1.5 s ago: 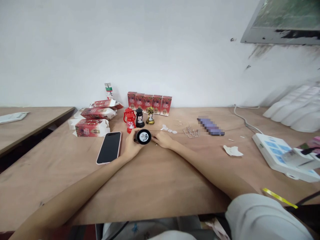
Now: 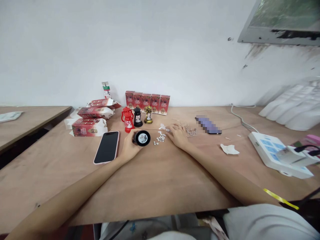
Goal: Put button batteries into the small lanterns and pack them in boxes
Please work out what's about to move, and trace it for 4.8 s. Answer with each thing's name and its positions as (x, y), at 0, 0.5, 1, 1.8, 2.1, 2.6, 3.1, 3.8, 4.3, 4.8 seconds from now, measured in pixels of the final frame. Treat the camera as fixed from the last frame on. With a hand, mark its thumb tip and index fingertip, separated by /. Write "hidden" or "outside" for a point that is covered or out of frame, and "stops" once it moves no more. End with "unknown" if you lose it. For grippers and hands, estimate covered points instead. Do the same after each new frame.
larger black lantern: (142, 138) (143, 139) (143, 140) (144, 139) (144, 140) (143, 138) (143, 138) (147, 143) (147, 143) (141, 135)
left hand: (146, 142)/(142, 133) (146, 143)/(143, 134) (146, 143)/(143, 134) (147, 144)/(143, 135) (146, 145)/(144, 135) (146, 144)/(143, 134) (146, 143)/(143, 134) (144, 147)/(146, 137) (145, 148)/(147, 138) (143, 142)/(140, 132)
right hand: (167, 132)/(166, 129) (168, 132)/(167, 134) (162, 140)/(163, 142) (160, 149)/(160, 153) (161, 151)/(158, 151) (158, 151)/(157, 151) (158, 144)/(159, 144) (159, 147)/(159, 152) (155, 147)/(149, 143) (159, 141)/(156, 140)

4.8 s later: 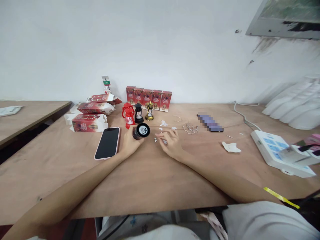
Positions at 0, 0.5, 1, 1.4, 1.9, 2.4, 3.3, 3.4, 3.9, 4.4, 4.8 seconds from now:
larger black lantern: (142, 131) (145, 134) (147, 136) (149, 141) (148, 137) (144, 132) (145, 134) (145, 134) (145, 134) (145, 134) (150, 142)
left hand: (144, 138)/(140, 129) (146, 140)/(144, 130) (146, 142)/(145, 132) (143, 145)/(147, 135) (145, 142)/(146, 132) (144, 140)/(143, 130) (144, 140)/(143, 130) (144, 140)/(143, 130) (144, 140)/(143, 130) (145, 139)/(144, 130) (145, 145)/(149, 136)
right hand: (160, 138)/(157, 137) (156, 139)/(156, 141) (161, 139)/(160, 143) (157, 142)/(157, 146) (160, 140)/(160, 143) (158, 139)/(155, 139) (161, 157)/(155, 158) (159, 156)/(154, 157) (157, 155)/(152, 157) (155, 154)/(152, 156) (159, 147)/(156, 148)

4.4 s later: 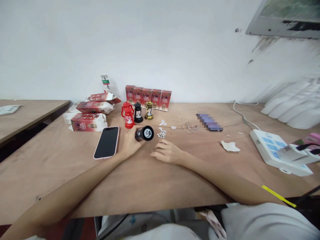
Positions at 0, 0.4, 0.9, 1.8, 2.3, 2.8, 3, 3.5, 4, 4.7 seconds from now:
larger black lantern: (145, 133) (150, 142) (150, 142) (150, 141) (141, 130) (143, 132) (143, 132) (144, 133) (146, 135) (149, 141)
small white plastic insert: hidden hidden hidden (164, 141) (162, 140) (156, 142) (154, 147) (153, 151) (156, 143) (156, 144)
left hand: (145, 139)/(144, 129) (144, 145)/(148, 135) (144, 145)/(148, 135) (144, 143)/(148, 134) (145, 137)/(140, 128) (145, 138)/(142, 129) (144, 139)/(142, 130) (143, 139)/(143, 130) (145, 141)/(145, 131) (144, 144)/(147, 135)
right hand: (154, 153)/(151, 155) (159, 147)/(155, 147) (159, 145)/(157, 147) (156, 143)/(161, 134) (160, 141)/(165, 139) (158, 141)/(159, 143) (162, 142)/(158, 144) (152, 148)/(155, 149) (159, 142)/(159, 144) (157, 143)/(156, 143)

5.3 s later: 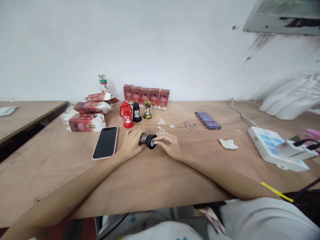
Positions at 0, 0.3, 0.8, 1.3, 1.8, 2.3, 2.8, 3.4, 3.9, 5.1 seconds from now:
right hand: (155, 142)/(154, 142) (157, 142)/(153, 144) (154, 143)/(153, 138) (154, 145)/(154, 143) (156, 148)/(149, 145) (157, 148)/(150, 146) (174, 126)/(173, 122) (169, 128)/(167, 125) (166, 131)/(162, 130) (166, 131)/(165, 131)

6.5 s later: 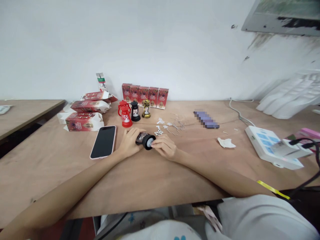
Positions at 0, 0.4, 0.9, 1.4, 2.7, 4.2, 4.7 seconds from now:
larger black lantern: (145, 139) (144, 139) (144, 139) (142, 135) (132, 128) (136, 131) (133, 129)
round white battery cover: (150, 143) (149, 141) (149, 142) (146, 134) hidden hidden hidden
left hand: (141, 143)/(145, 133) (141, 142)/(145, 133) (140, 143)/(144, 134) (143, 139)/(142, 129) (136, 127)/(136, 127) (137, 127)/(137, 127) (135, 127)/(136, 126)
right hand: (153, 147)/(151, 148) (152, 146)/(151, 149) (153, 144)/(151, 148) (156, 142)/(148, 135) (143, 142)/(146, 131) (147, 140)/(147, 128) (148, 140)/(150, 130)

